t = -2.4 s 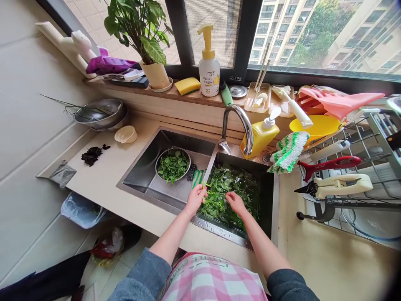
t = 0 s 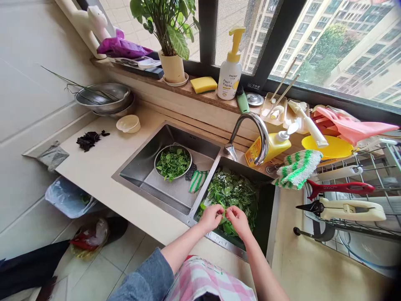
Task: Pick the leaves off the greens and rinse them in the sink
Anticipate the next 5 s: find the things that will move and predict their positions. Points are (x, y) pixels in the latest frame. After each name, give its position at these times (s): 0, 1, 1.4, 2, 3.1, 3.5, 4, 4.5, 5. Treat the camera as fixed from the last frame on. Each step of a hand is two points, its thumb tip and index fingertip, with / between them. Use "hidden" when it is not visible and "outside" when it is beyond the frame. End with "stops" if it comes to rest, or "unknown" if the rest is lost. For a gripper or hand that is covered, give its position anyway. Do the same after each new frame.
handful of green stems: (222, 212) (223, 220) (207, 208) (204, 210) (215, 209) (217, 211) (215, 206) (216, 212) (208, 211)
left hand: (222, 216)/(223, 213) (222, 216)/(222, 221) (210, 208)/(214, 212) (213, 211)/(210, 214) (217, 212)/(218, 213) (219, 213)/(220, 217) (216, 208)/(218, 204) (218, 213)/(217, 217) (213, 214)/(213, 214)
right hand: (227, 210)/(228, 215) (224, 214)/(223, 217) (221, 204)/(217, 201) (227, 198)/(226, 198) (222, 209)/(218, 204) (222, 209)/(221, 213) (224, 209)/(222, 210) (221, 203)/(221, 207) (217, 186)/(220, 190)

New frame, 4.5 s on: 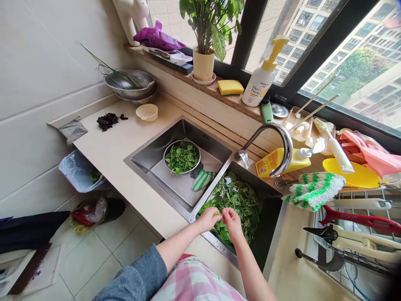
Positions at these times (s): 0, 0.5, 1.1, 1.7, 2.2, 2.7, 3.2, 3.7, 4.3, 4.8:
pile of leafy greens: (233, 201) (235, 206) (234, 203) (234, 203) (231, 208) stops
handful of green stems: (219, 215) (211, 213) (222, 214) (223, 220) (215, 214) (211, 212) (222, 222) (219, 219) (214, 215) (211, 212)
left hand: (221, 217)/(219, 220) (217, 217)/(216, 217) (224, 217)/(227, 216) (223, 222)/(222, 226) (221, 215)/(222, 219) (217, 210)/(217, 214) (225, 225)/(226, 222) (222, 220)/(222, 224) (220, 215)/(220, 218) (218, 212)/(217, 215)
right hand: (225, 207)/(225, 212) (222, 189)/(224, 194) (225, 217)/(224, 217) (227, 218)/(226, 219) (246, 198)/(246, 204) unknown

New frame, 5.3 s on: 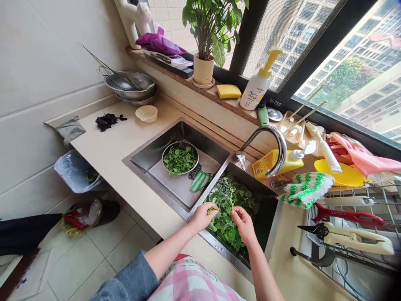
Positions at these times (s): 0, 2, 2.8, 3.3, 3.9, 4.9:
pile of leafy greens: (229, 209) hidden (231, 217) stops
handful of green stems: (212, 210) (209, 208) (214, 213) (221, 212) (222, 208) (212, 203)
left hand: (218, 211)/(219, 211) (216, 202)/(218, 208) (219, 211)/(222, 213) (221, 213)/(224, 213) (222, 207)/(226, 206) (220, 203)/(221, 205)

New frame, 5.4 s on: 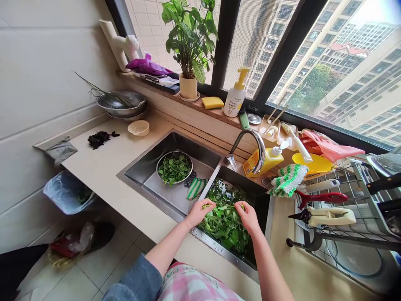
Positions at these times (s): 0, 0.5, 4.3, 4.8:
handful of green stems: (207, 206) (221, 209) hidden hidden
left hand: (215, 206)/(216, 208) (222, 212)/(225, 207) (222, 213)/(227, 205) (216, 224)/(220, 214)
right hand: (234, 205)/(234, 209) (233, 207)/(232, 211) (217, 213)/(214, 209) (232, 191)/(227, 194)

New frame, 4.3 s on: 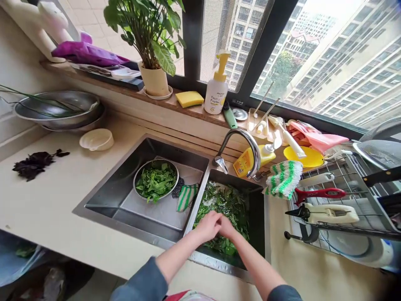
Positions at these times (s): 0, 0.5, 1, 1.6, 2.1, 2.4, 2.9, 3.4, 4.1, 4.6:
pile of leafy greens: (222, 212) (218, 223) (221, 223) (225, 240) stops
leafy green sprig: hidden hidden hidden (224, 220) (226, 221) (225, 224) (226, 229) (221, 226) (223, 227) (219, 228)
left hand: (219, 226)/(223, 215) (213, 234)/(216, 221) (210, 244)/(211, 238) (218, 225)/(221, 212) (222, 223)/(223, 224) (224, 223)/(224, 224) (222, 225)/(223, 232) (220, 229)/(225, 231) (217, 227)/(221, 221) (219, 227)/(216, 234)
right hand: (213, 223)/(209, 219) (225, 194)/(220, 197) (221, 213)/(218, 211) (234, 215)/(230, 217) (232, 223)/(230, 216) (228, 225)/(224, 227) (233, 217)/(228, 220) (223, 225)/(222, 222) (229, 219)/(226, 220) (227, 227)/(225, 219)

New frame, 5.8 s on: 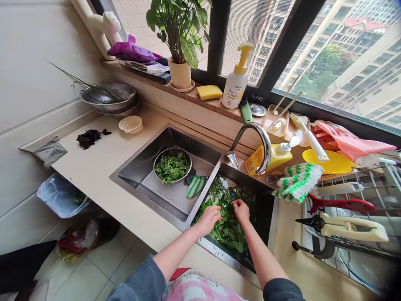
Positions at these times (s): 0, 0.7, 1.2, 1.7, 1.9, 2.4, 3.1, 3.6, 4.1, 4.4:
leafy green sprig: (219, 214) (220, 204) (223, 209) (222, 212) (222, 211) (218, 215) (215, 211) (207, 212) (207, 216) (209, 216)
left hand: (220, 215)/(222, 222) (216, 206)/(220, 202) (224, 207)/(223, 210) (223, 210)/(221, 215) (223, 210)/(221, 215) (213, 200)/(214, 202) (213, 202)/(213, 204) (208, 202)/(211, 205) (208, 207)/(209, 210) (207, 210)/(208, 213)
right hand: (234, 201)/(233, 204) (227, 202)/(226, 205) (229, 208)/(227, 212) (227, 212)/(223, 216) (226, 210)/(224, 215) (233, 208)/(231, 211) (222, 216)/(222, 218) (219, 220)/(219, 219) (217, 222)/(221, 226) (226, 217)/(230, 223)

